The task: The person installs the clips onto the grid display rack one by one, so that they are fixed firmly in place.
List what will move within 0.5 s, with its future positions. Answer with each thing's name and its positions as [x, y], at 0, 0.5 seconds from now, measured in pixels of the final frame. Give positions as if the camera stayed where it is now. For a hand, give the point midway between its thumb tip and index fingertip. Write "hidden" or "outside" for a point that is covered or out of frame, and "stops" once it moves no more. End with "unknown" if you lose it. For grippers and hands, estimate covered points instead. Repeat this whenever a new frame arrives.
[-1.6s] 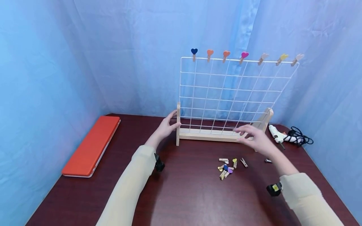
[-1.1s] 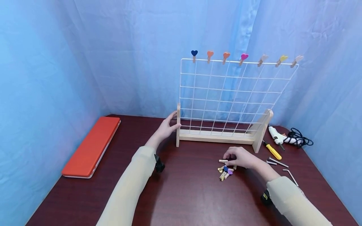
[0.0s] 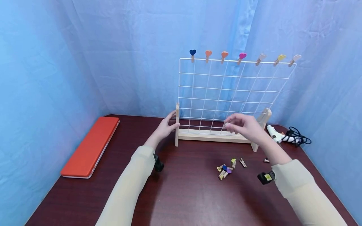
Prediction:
pale pink heart clip: [226, 127] [211, 90]
right hand: [228, 124] [213, 86]

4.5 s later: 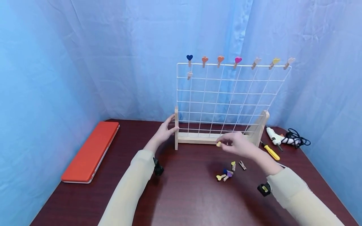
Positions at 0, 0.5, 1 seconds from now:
yellow heart clip: [219, 144] [217, 104] [209, 77]
right hand: [220, 143] [218, 102] [212, 74]

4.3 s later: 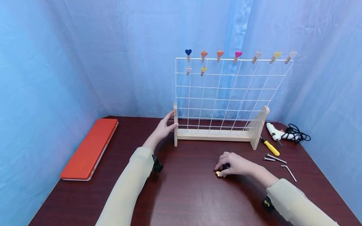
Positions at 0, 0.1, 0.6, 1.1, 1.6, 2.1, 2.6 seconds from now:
yellow heart clip: [219, 173] [219, 174] [217, 163] [219, 121] [221, 78] [220, 72] [220, 72]
right hand: [219, 172] [220, 173] [216, 162] [221, 118] [225, 76] [223, 70] [222, 70]

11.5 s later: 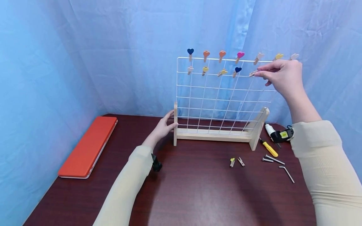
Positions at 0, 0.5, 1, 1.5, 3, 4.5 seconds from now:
yellow heart clip: [232, 162] [232, 162] [232, 162] [232, 162] [237, 135] [268, 76]
right hand: [258, 71] [256, 69] [255, 71] [246, 112] [239, 133] [272, 72]

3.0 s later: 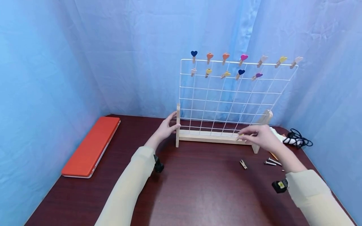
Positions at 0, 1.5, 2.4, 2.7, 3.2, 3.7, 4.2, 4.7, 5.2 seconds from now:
yellow heart clip: [239, 137] [272, 78] [272, 78] [273, 78] [272, 78] [274, 75] stops
right hand: [242, 135] [276, 75] [276, 76] [277, 77] [275, 76] [278, 72] [277, 73] [279, 86] [249, 145]

